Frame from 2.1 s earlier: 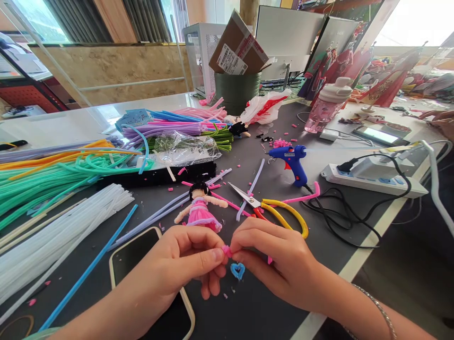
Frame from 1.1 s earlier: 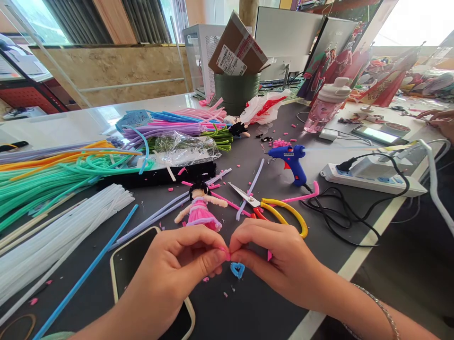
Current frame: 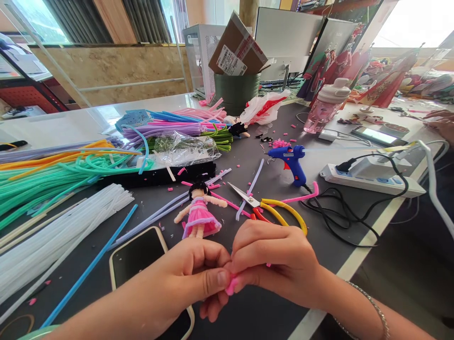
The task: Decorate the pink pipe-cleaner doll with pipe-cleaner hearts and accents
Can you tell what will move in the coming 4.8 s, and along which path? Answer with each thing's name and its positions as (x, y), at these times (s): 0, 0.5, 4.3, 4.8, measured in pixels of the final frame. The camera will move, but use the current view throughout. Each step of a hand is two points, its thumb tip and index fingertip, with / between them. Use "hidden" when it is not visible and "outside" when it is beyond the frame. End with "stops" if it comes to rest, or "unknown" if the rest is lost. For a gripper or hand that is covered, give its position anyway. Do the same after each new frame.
small pink pipe-cleaner piece: (231, 285) (230, 271) (227, 268) (228, 261)
left hand: (258, 280)/(232, 299) (255, 261)/(230, 284) (220, 267)/(228, 275) (213, 258)/(227, 274)
right hand: (231, 287)/(227, 289) (224, 287)/(225, 271) (223, 274)/(221, 280) (220, 278)/(224, 267)

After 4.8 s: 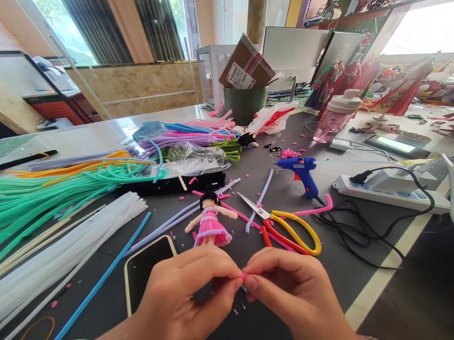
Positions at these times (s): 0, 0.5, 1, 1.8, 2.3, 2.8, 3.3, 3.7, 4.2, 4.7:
small pink pipe-cleaner piece: (243, 277) (246, 271) (245, 275) (247, 286) (249, 278) (244, 268) (245, 272) (246, 268) (247, 288) (250, 303)
left hand: (227, 272)/(242, 290) (236, 269)/(241, 288) (234, 273)/(245, 282) (241, 284)/(244, 297) (248, 283)/(241, 293) (243, 267)/(244, 278) (239, 269)/(240, 287) (244, 269)/(250, 276) (239, 282)/(242, 307) (238, 297)/(244, 325)
right hand: (235, 294)/(239, 282) (250, 267)/(241, 276) (241, 293)/(249, 273) (234, 308)/(257, 286) (241, 297)/(266, 278) (242, 277)/(242, 281) (236, 281)/(245, 289) (245, 274)/(244, 278) (244, 286)/(241, 302) (249, 300)/(259, 320)

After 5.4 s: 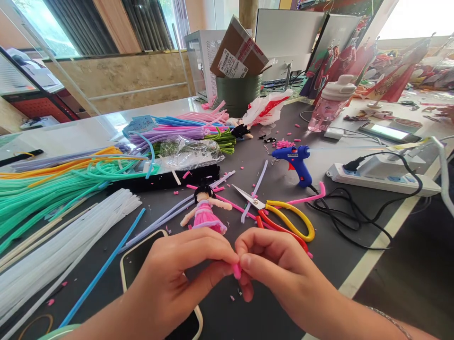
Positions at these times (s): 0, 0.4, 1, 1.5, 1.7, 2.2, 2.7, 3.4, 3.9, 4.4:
small pink pipe-cleaner piece: (237, 270) (235, 268) (237, 258) (231, 255) (231, 256) (233, 255) (230, 249) (226, 246) (230, 250) (229, 249)
left hand: (227, 261)/(243, 273) (223, 262)/(234, 285) (219, 257)/(235, 268) (235, 255)/(234, 270) (241, 259)/(233, 274) (245, 259)/(238, 269) (240, 252)/(236, 258) (238, 243)/(232, 254) (244, 245)/(237, 250) (244, 249)/(235, 247)
right hand: (226, 260)/(240, 274) (230, 268)/(241, 272) (232, 256)/(243, 262) (239, 256)/(238, 260) (244, 258)/(235, 268) (250, 264)/(242, 281) (243, 255)/(235, 269) (238, 255)/(230, 266) (236, 256)/(234, 263) (236, 258)/(234, 263)

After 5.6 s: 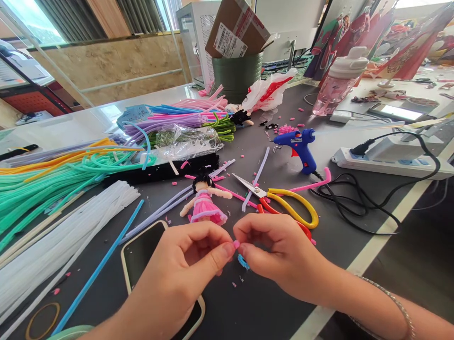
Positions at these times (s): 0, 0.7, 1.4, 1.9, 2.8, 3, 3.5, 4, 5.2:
small pink pipe-cleaner piece: (236, 245) (235, 242) (233, 240) (232, 245) (232, 247) (232, 248) (232, 246) (232, 245) (229, 233)
left hand: (240, 247)/(236, 265) (254, 249)/(240, 266) (257, 246)/(246, 259) (246, 255)/(241, 259) (229, 246)/(238, 253) (231, 247)/(239, 251) (233, 256)/(245, 252) (233, 253)/(241, 253) (237, 239)/(236, 237)
right hand: (243, 254)/(249, 262) (230, 246)/(240, 254) (232, 240)/(242, 253) (226, 258)/(240, 256) (229, 253)/(235, 255) (227, 256)/(235, 258) (230, 241)/(232, 257) (228, 240)/(233, 258) (224, 235)/(234, 239)

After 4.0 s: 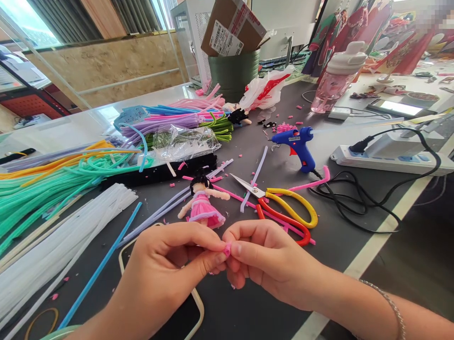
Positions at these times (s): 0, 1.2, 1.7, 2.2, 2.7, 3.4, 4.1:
small pink pipe-cleaner piece: (227, 249) (224, 237) (213, 223) (196, 222) (204, 220) (190, 227) (195, 220)
scissors with red and yellow handles: (270, 199) (270, 199) (270, 199) (261, 201) (258, 201) (267, 201) (246, 224)
left hand: (229, 258)/(236, 258) (233, 243)/(232, 241) (216, 230)/(217, 231) (191, 220)/(202, 230) (202, 219)/(199, 233) (193, 228)/(178, 241) (193, 220)/(165, 223)
right hand: (223, 246)/(229, 263) (218, 241)/(229, 243) (287, 202)/(290, 205) (289, 210)/(294, 205) (282, 219)/(280, 212) (289, 219)/(287, 196) (283, 247)/(279, 230)

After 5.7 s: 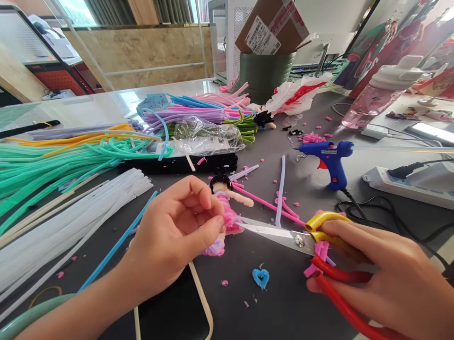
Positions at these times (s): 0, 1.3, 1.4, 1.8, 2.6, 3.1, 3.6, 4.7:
small pink pipe-cleaner piece: (228, 224) (227, 230) (228, 231) (227, 236) (226, 236) (227, 237) (227, 236) (252, 261)
scissors with red and yellow handles: (317, 247) (334, 247) (333, 249) (329, 249) (326, 251) (328, 249) (328, 250) (327, 240)
left hand: (223, 223)/(202, 218) (227, 233)/(197, 220) (228, 233)/(199, 218) (231, 236)/(204, 220) (233, 237)/(214, 226) (233, 239)/(213, 226) (231, 239)/(206, 222) (244, 254)/(230, 260)
right hand: (311, 265)/(313, 251) (355, 255)/(345, 251) (340, 264)/(345, 264) (342, 275)/(342, 259) (344, 275)/(337, 257) (333, 272)/(342, 259) (333, 263)/(338, 255) (288, 257)/(299, 254)

